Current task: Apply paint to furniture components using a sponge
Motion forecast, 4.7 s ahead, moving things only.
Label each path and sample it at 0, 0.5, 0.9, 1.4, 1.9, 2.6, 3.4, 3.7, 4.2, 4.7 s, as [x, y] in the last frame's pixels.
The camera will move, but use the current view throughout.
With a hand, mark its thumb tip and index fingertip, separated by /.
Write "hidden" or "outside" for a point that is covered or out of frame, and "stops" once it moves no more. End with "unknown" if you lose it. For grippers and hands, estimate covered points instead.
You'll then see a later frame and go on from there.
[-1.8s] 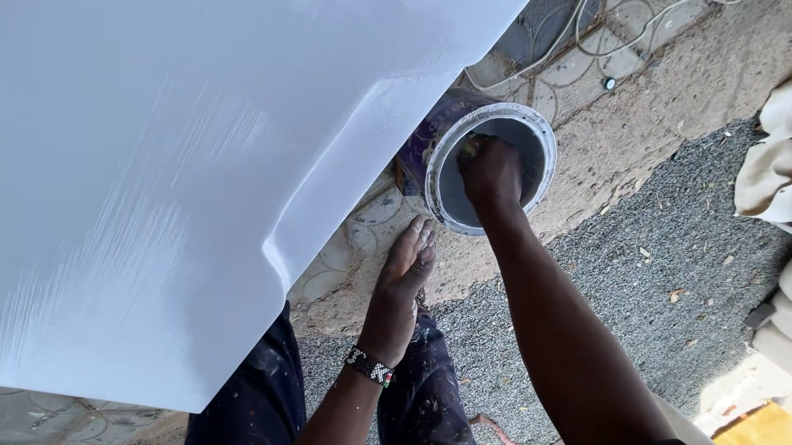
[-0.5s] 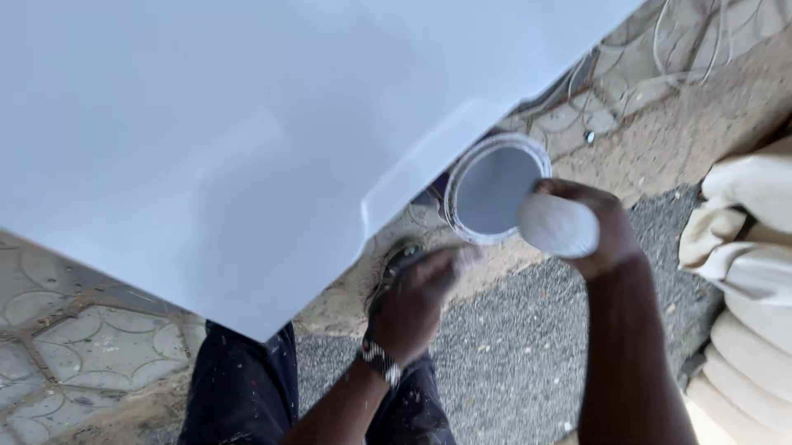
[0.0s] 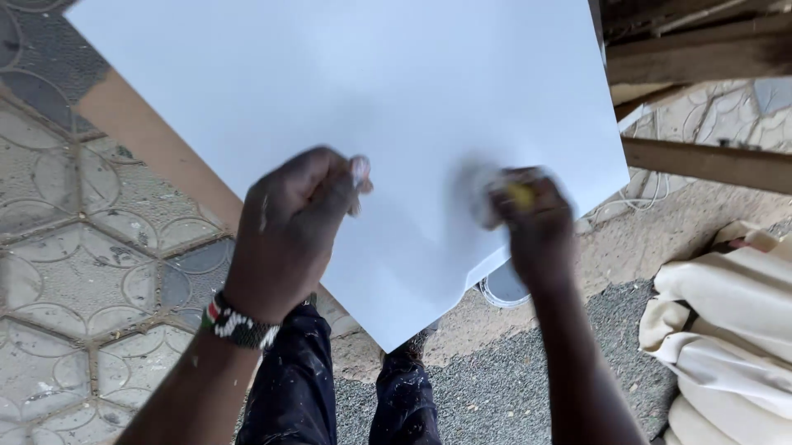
paint-soaked yellow sponge: [495, 195] [439, 207] [423, 236] [616, 92] [596, 92] [628, 58] [675, 151] [513, 286] [492, 257] [491, 278]
left hand: [365, 169]/[358, 210] [392, 132]/[358, 142] [398, 116]/[359, 145] [385, 107]/[347, 150] [384, 106]/[343, 152] [379, 101]/[346, 155] [423, 188]/[386, 226] [500, 368]/[496, 378] [484, 312]/[473, 297] [482, 305]/[472, 287]
right hand: [499, 189]/[512, 188] [447, 213]/[453, 217] [437, 227]/[430, 214] [600, 97]/[605, 91] [581, 104]/[591, 104] [603, 56]/[615, 53] [668, 144]/[714, 142] [512, 283]/[518, 275] [492, 262]/[490, 260] [501, 274]/[496, 275]

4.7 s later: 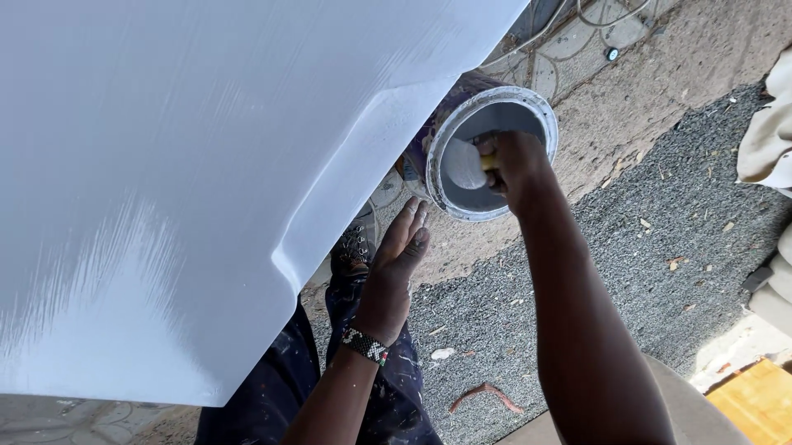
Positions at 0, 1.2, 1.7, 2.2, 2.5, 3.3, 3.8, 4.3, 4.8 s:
paint-soaked yellow sponge: [469, 163] [527, 199] outside outside outside outside hidden outside outside
left hand: [425, 231]/[416, 197] outside unknown
right hand: [482, 152]/[477, 156] [591, 159]/[523, 97] unknown

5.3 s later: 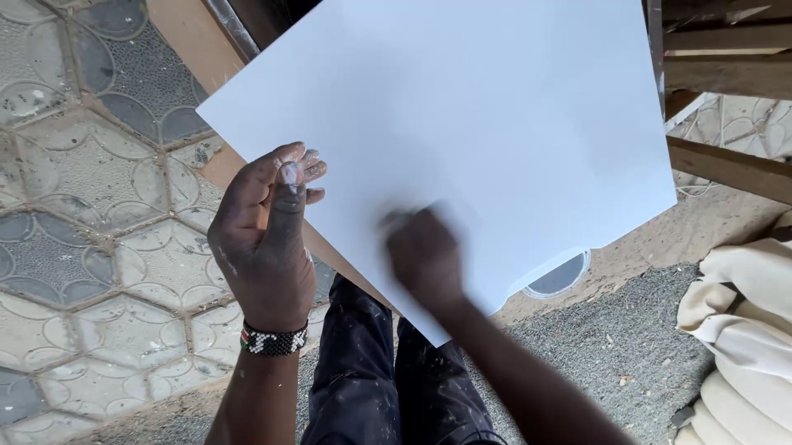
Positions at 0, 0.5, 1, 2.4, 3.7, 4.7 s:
paint-soaked yellow sponge: [398, 225] [368, 252] [333, 283] [528, 247] [525, 271] [517, 145]
white painted wooden panel: [452, 142] [452, 142] [460, 140] [427, 164] stops
left hand: [290, 171]/[300, 152] [304, 153]/[315, 132] [278, 27]/[258, 19] [535, 305]/[515, 287] [526, 282]/[515, 274] [274, 187]/[299, 158]

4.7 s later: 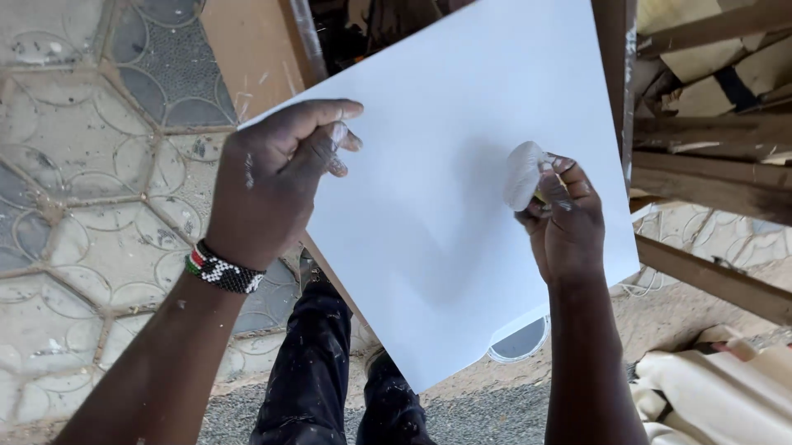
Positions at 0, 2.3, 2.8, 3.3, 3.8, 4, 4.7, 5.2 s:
paint-soaked yellow sponge: [527, 177] [487, 196] [646, 97] [459, 197] [317, 286] [513, 165] [522, 136] [605, 303]
left hand: [333, 131]/[361, 114] [284, 170]/[276, 125] [305, 162]/[318, 125] [279, 120]/[307, 92] [297, 134]/[326, 107] [294, 134]/[325, 112] [267, 122]/[307, 104] [497, 387]/[505, 363]
right hand: [545, 173]/[546, 168] [492, 190]/[491, 185] [642, 93]/[648, 90] [465, 191]/[469, 207] [323, 295]/[335, 311] [513, 171]/[507, 178] [518, 141]/[521, 158] [635, 301]/[629, 301]

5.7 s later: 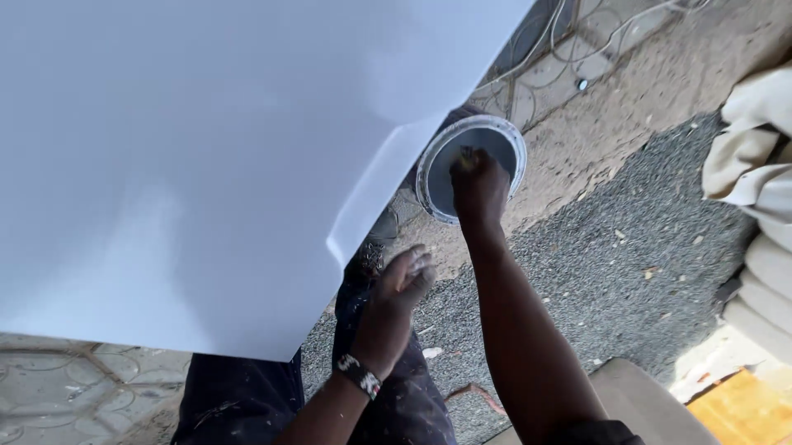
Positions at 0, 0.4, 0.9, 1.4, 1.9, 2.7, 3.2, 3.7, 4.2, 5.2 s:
paint-soaked yellow sponge: [465, 159] [454, 150] [448, 187] [456, 193] [447, 191] outside outside outside outside hidden
left hand: [427, 269]/[426, 245] [428, 225]/[416, 209] [409, 209]/[405, 197] [403, 207]/[403, 188] [405, 207]/[404, 187] outside/[78, 359] unknown
right hand: [454, 166]/[464, 161] [449, 161]/[456, 158] [464, 177]/[451, 177] [463, 176]/[465, 178] [448, 171]/[445, 174] outside outside outside outside unknown

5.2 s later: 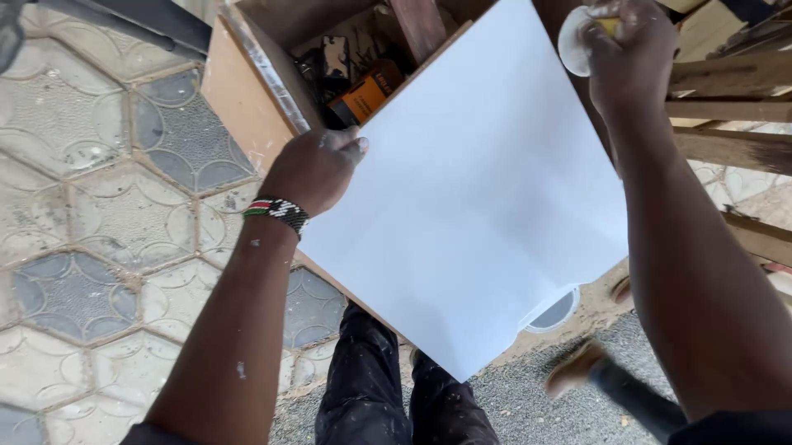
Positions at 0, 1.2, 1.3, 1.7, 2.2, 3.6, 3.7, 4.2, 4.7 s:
paint-soaked yellow sponge: [585, 37] [460, 133] [572, 36] [627, 236] [540, 297] [530, 314] [525, 316] [525, 313] [644, 338]
left hand: [363, 149]/[360, 141] [353, 159]/[357, 153] [354, 159]/[355, 147] [387, 217]/[384, 194] [543, 364]/[535, 346] [519, 335]/[509, 312] [519, 334]/[510, 311] [519, 335]/[512, 312] [582, 393]/[580, 395]
right hand: [579, 42]/[584, 40] [456, 144]/[460, 147] [563, 40]/[578, 32] [651, 236]/[658, 238] [531, 299]/[535, 298] [535, 305]/[531, 305] [531, 305]/[525, 305] [533, 305]/[530, 306] [658, 336]/[634, 312]

